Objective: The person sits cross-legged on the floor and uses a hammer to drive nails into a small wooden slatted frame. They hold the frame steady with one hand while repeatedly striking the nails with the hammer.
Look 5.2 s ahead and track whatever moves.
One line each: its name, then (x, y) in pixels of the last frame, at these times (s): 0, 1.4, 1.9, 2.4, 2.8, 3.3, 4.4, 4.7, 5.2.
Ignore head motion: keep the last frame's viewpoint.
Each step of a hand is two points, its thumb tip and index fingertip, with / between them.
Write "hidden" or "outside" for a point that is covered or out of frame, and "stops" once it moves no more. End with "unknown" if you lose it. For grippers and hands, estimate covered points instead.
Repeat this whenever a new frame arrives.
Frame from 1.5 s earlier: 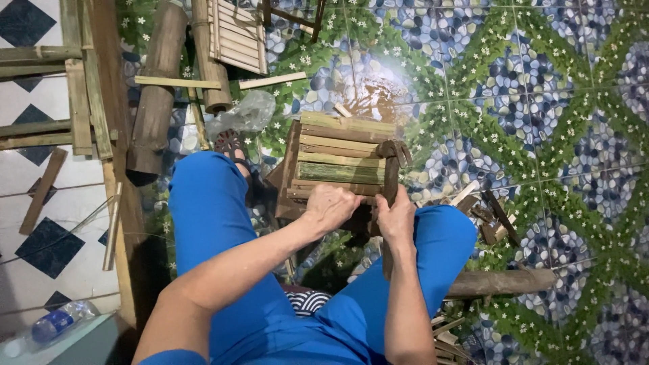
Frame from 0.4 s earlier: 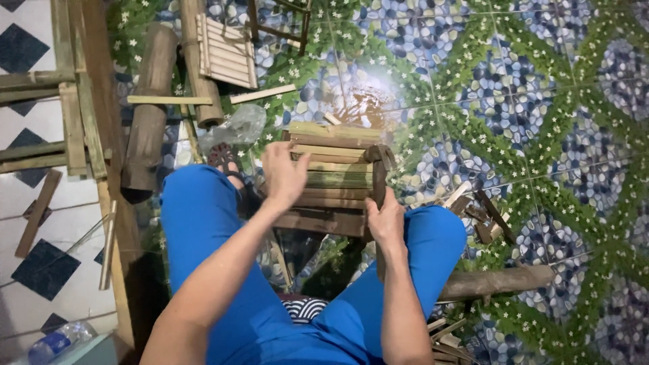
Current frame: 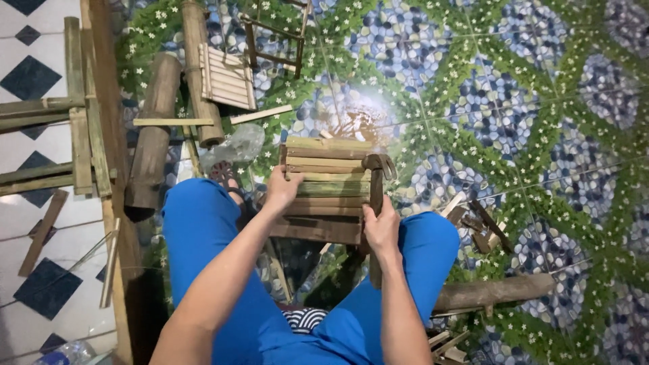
claw hammer with wooden handle: (376, 200) (376, 207) (375, 210) (379, 212) (380, 215) (381, 215) (374, 221) stops
right hand: (369, 203)/(371, 202) (370, 209)/(373, 208) (368, 215)/(373, 211) (369, 216)/(372, 215) (371, 220)/(371, 220) (372, 219)/(372, 222) (365, 225)/(363, 220) stops

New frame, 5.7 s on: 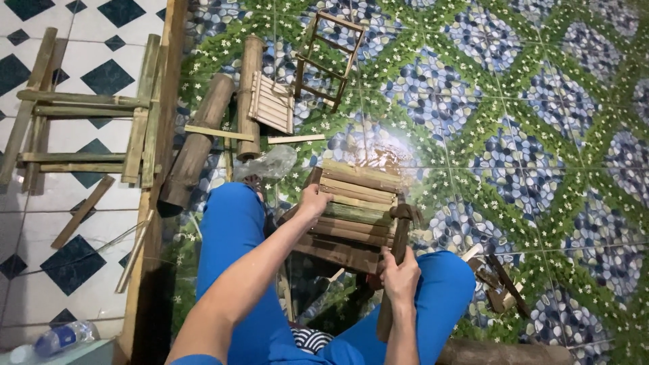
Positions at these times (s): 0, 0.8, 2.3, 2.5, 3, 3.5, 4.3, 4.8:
claw hammer with wooden handle: (399, 250) (398, 253) (403, 250) (403, 253) (402, 260) (403, 274) (405, 281) (405, 259)
left hand: (332, 194)/(317, 186) (331, 194)/(319, 186) (333, 201)/(326, 196) (332, 202)/(326, 197) (330, 202)/(325, 196) (333, 205)/(325, 189) stops
right hand: (386, 251)/(390, 246) (388, 257)/(389, 253) (394, 252)/(397, 250) (393, 257)/(394, 254) (393, 262)/(394, 262) (396, 275)/(399, 271) (395, 282)/(396, 281) (395, 264)/(396, 264)

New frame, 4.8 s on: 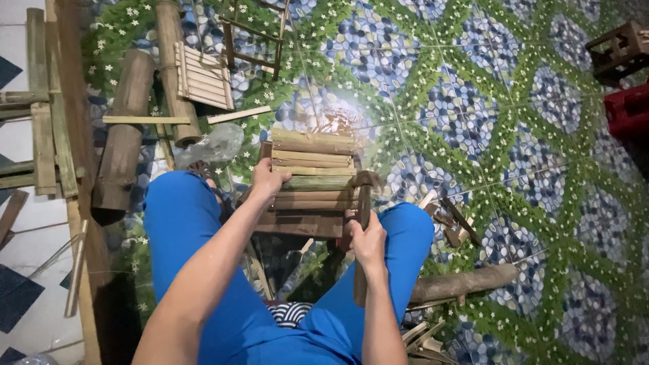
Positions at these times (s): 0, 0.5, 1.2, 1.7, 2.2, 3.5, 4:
claw hammer with wooden handle: (363, 217) (365, 203) (366, 189) (362, 182) (362, 184) stops
small bamboo slatted frame with a green slat: (312, 171) (314, 174) (312, 179) (310, 178) (309, 179) (308, 190) (309, 189)
left hand: (289, 175)/(276, 162) (291, 177)/(278, 164) (284, 167)/(275, 168) (284, 161)/(267, 160) (279, 148)/(274, 155) (279, 159)/(265, 158) (278, 160)/(269, 159)
right hand: (355, 223)/(356, 223) (351, 210)/(356, 206) (357, 192)/(361, 186) (352, 187)/(359, 182) (355, 188)/(356, 189) stops

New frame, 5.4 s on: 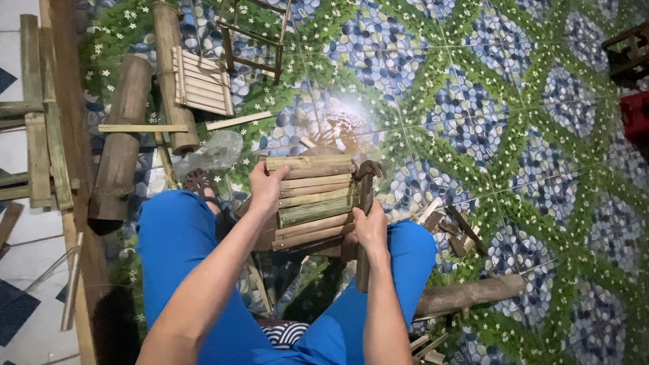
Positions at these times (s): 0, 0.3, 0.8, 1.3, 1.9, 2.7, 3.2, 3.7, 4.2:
claw hammer with wooden handle: (365, 206) (367, 206) (366, 208) (377, 203) (364, 217) (362, 209) (356, 211) (353, 212) (351, 203)
small bamboo slatted frame with a green slat: (312, 201) (311, 201) (314, 202) (307, 199) (289, 212) stops
left hand: (291, 167)/(280, 163) (289, 167)/(279, 163) (292, 166)/(281, 162) (277, 166)/(268, 164) (268, 173)/(255, 175) (269, 174)/(247, 171) stops
right hand: (356, 209)/(360, 210) (355, 211)/(359, 212) (358, 210)/(362, 212) (367, 204)/(369, 206) (356, 221)/(357, 223) (354, 212)/(354, 213) (345, 217)/(349, 206) (342, 223)/(348, 208) (339, 212)/(346, 201)

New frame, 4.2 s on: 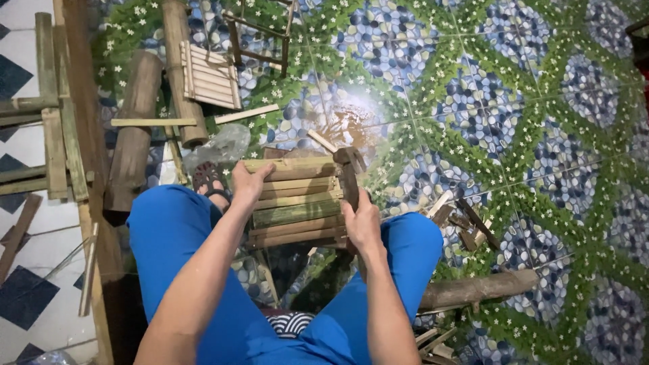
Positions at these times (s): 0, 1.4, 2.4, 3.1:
right hand: (339, 204)/(346, 193) (347, 211)/(350, 206) stops

